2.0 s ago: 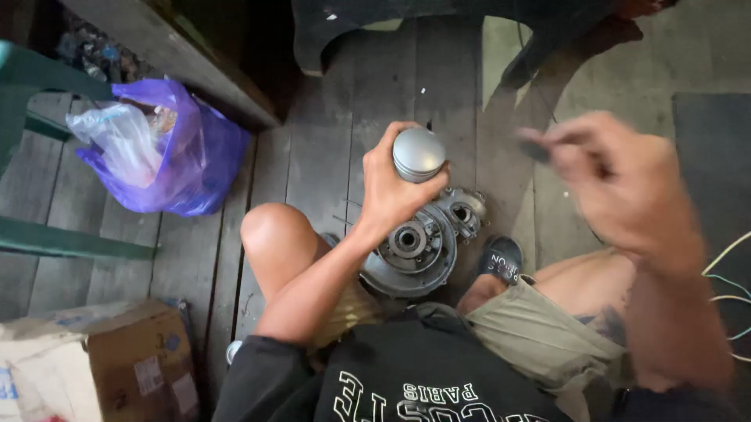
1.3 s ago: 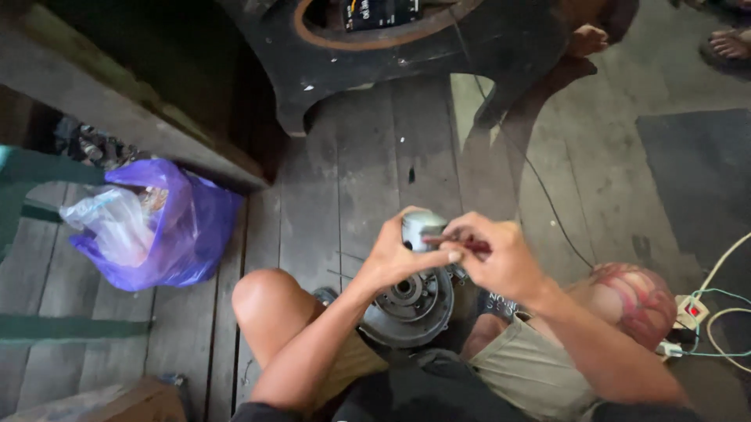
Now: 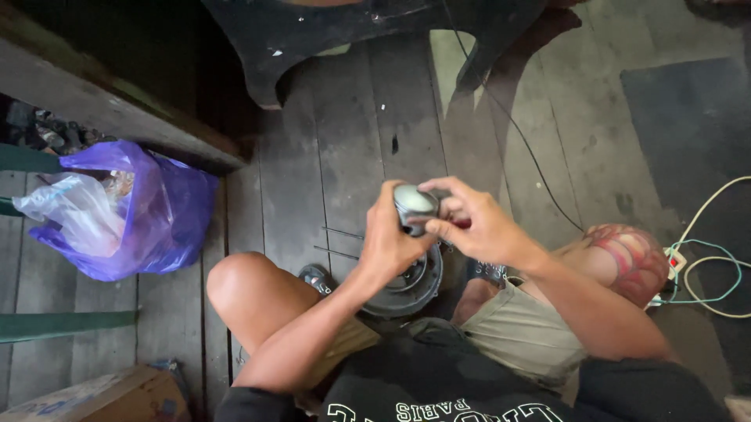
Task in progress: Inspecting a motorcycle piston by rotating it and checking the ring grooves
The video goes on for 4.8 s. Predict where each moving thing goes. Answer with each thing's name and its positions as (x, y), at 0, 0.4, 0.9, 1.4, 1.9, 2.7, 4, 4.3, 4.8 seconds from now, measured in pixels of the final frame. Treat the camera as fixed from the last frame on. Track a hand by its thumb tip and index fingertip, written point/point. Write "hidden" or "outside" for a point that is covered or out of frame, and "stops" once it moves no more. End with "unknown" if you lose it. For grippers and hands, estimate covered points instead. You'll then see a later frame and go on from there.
thin reddish-brown abrasive strip: (438, 220) (437, 218) (439, 214) (444, 204) (430, 209) (431, 204) (442, 213) (441, 214) (454, 182)
right hand: (426, 224)/(418, 186) (429, 224)/(426, 184) (431, 218)/(429, 187) (437, 208)/(435, 179) (432, 208)/(430, 193) (432, 207)/(436, 201) (433, 218)/(426, 192) (434, 219)/(430, 194) (458, 188)/(463, 186)

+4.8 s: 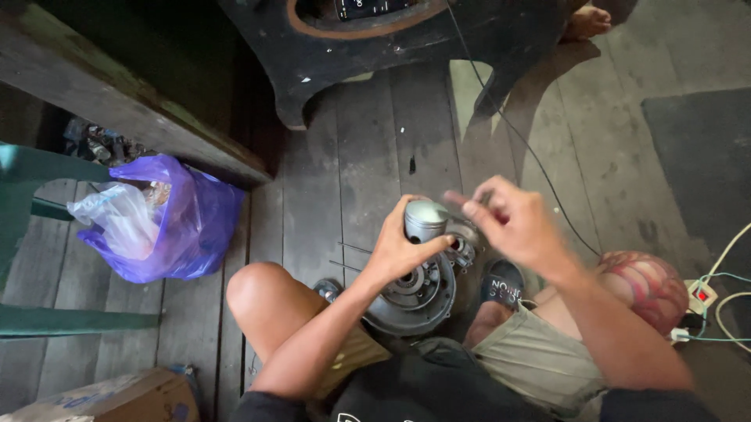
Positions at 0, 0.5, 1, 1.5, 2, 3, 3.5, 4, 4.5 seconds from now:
silver motorcycle piston: (425, 222) (421, 221) (422, 224) (418, 216) (433, 227) (417, 206) (429, 218) (415, 206) (421, 208)
thin reddish-brown abrasive strip: (465, 203) (464, 217) (463, 218) (448, 225) (444, 209) (446, 211) (452, 193) (439, 220) (446, 224)
left hand: (450, 245)/(430, 207) (454, 241)/(438, 204) (448, 250)/(440, 207) (435, 236)/(409, 195) (430, 254)/(421, 200) (428, 230)/(405, 180) (437, 242)/(425, 194) (430, 225)/(400, 196) (436, 229)/(405, 204)
right hand: (469, 209)/(474, 207) (461, 216)/(465, 234) (462, 214)/(466, 224) (446, 225)/(459, 232) (450, 209)/(462, 226) (448, 211)/(471, 232) (462, 198)/(478, 235) (449, 217)/(469, 259) (452, 224)/(460, 242)

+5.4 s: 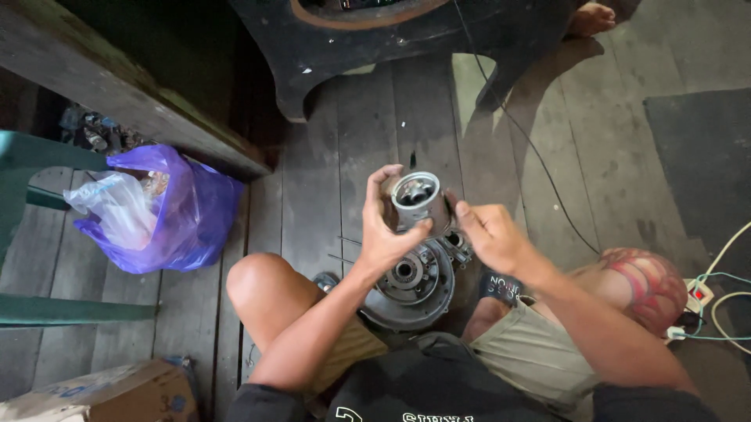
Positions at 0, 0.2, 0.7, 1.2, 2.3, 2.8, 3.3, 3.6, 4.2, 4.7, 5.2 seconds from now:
thin reddish-brown abrasive strip: (453, 200) (445, 220) (435, 235) (447, 224) (442, 220) (447, 215) (436, 226) (451, 207) (453, 201) (435, 228) (449, 211)
left hand: (431, 221)/(397, 165) (410, 213)/(402, 168) (414, 207)/(418, 176) (422, 207)/(422, 183) (418, 197)/(420, 198) (419, 203)/(414, 195) (419, 204)/(412, 195) (420, 202)/(416, 194) (418, 201)/(418, 200) (421, 204)/(417, 196) (424, 206)/(421, 200)
right hand: (459, 209)/(475, 251) (451, 223)/(473, 258) (434, 234)/(459, 254) (445, 223)/(472, 242) (442, 219)/(447, 236) (445, 210)/(462, 239) (431, 232)/(453, 247) (456, 215)/(470, 229) (456, 209)/(467, 231) (437, 222)/(461, 253) (454, 210)/(470, 247)

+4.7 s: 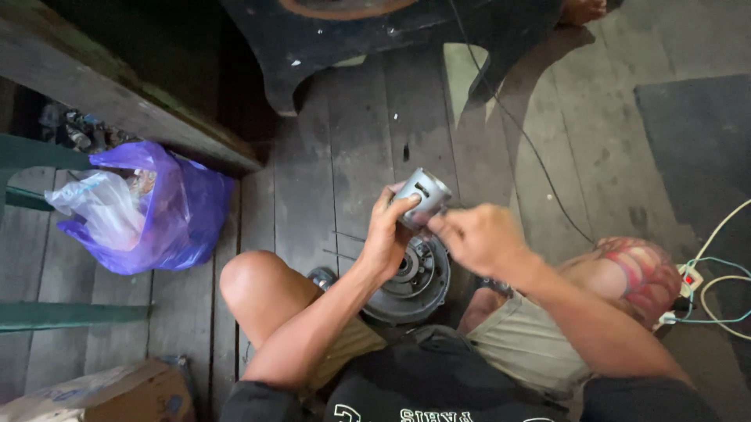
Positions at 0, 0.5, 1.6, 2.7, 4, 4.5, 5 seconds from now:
thin reddish-brown abrasive strip: (432, 220) (446, 203) (453, 198) (428, 226) (455, 208) (457, 206) (451, 200)
left hand: (417, 196)/(412, 188) (420, 198)/(417, 192) (419, 193)/(416, 187) (419, 198)/(422, 176) (436, 210)/(418, 159) (443, 211)/(421, 159) (434, 207)/(417, 162)
right hand: (433, 214)/(458, 244) (451, 201)/(467, 238) (457, 195)/(467, 229) (432, 229)/(449, 246) (460, 211)/(443, 195) (463, 207)/(441, 198) (453, 202)/(442, 200)

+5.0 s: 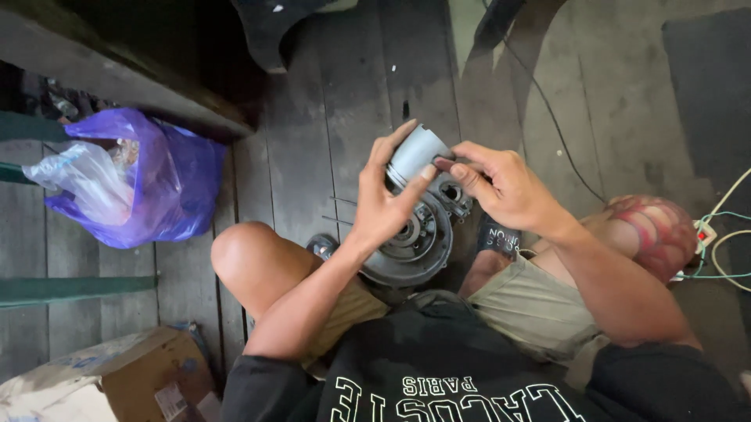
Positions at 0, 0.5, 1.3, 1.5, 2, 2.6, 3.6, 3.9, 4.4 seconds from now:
silver motorcycle piston: (418, 158) (362, 129) (359, 127) (363, 131) (403, 161) (409, 172) (403, 190) (405, 200) (414, 215)
thin reddish-brown abrasive strip: (449, 164) (446, 169) (400, 158) (385, 155) (452, 163) (423, 169) (417, 203) (428, 201) (450, 208)
left hand: (431, 172)/(411, 122) (344, 117)/(350, 111) (341, 123)/(349, 115) (357, 133)/(353, 120) (414, 165)/(396, 137) (405, 163)/(401, 161) (388, 186)/(401, 188) (391, 192)/(404, 191) (400, 204)/(410, 206)
right hand: (451, 166)/(440, 164) (449, 182)/(430, 153) (290, 393)/(269, 319) (393, 170)/(383, 113) (461, 168)/(442, 155) (427, 175)/(434, 172) (417, 210)/(429, 213) (431, 205)/(437, 206) (454, 215)/(462, 210)

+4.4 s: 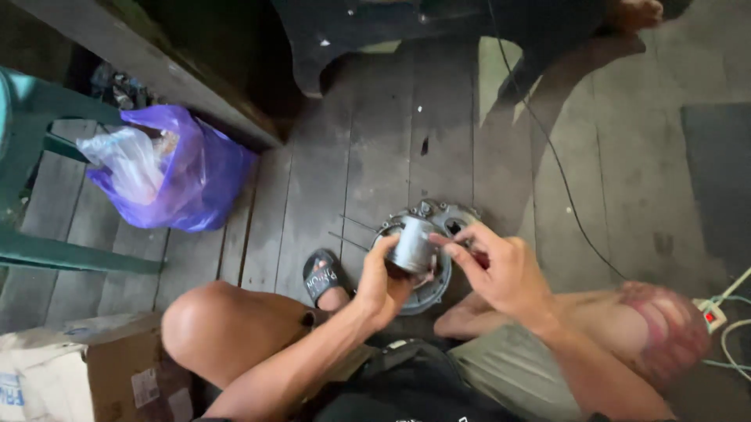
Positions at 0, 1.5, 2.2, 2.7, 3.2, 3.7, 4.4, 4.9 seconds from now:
silver motorcycle piston: (414, 245) (418, 243) (435, 171) (430, 175) (415, 195) (410, 192) (416, 195) (424, 198)
thin reddish-brown abrasive strip: (447, 241) (440, 264) (458, 200) (472, 191) (425, 215) (420, 214) (443, 192) (447, 195)
left hand: (402, 232)/(412, 236) (403, 232)/(437, 238) (417, 157)/(429, 163) (422, 160)/(444, 159) (405, 181)/(425, 180) (396, 179)/(412, 177) (405, 188)/(427, 175) (418, 205)/(427, 173)
right hand: (450, 249)/(458, 246) (441, 273)/(455, 258) (462, 209)/(467, 192) (473, 197)/(472, 186) (428, 221)/(437, 214) (423, 223)/(434, 212) (444, 197)/(453, 192) (450, 201)/(439, 194)

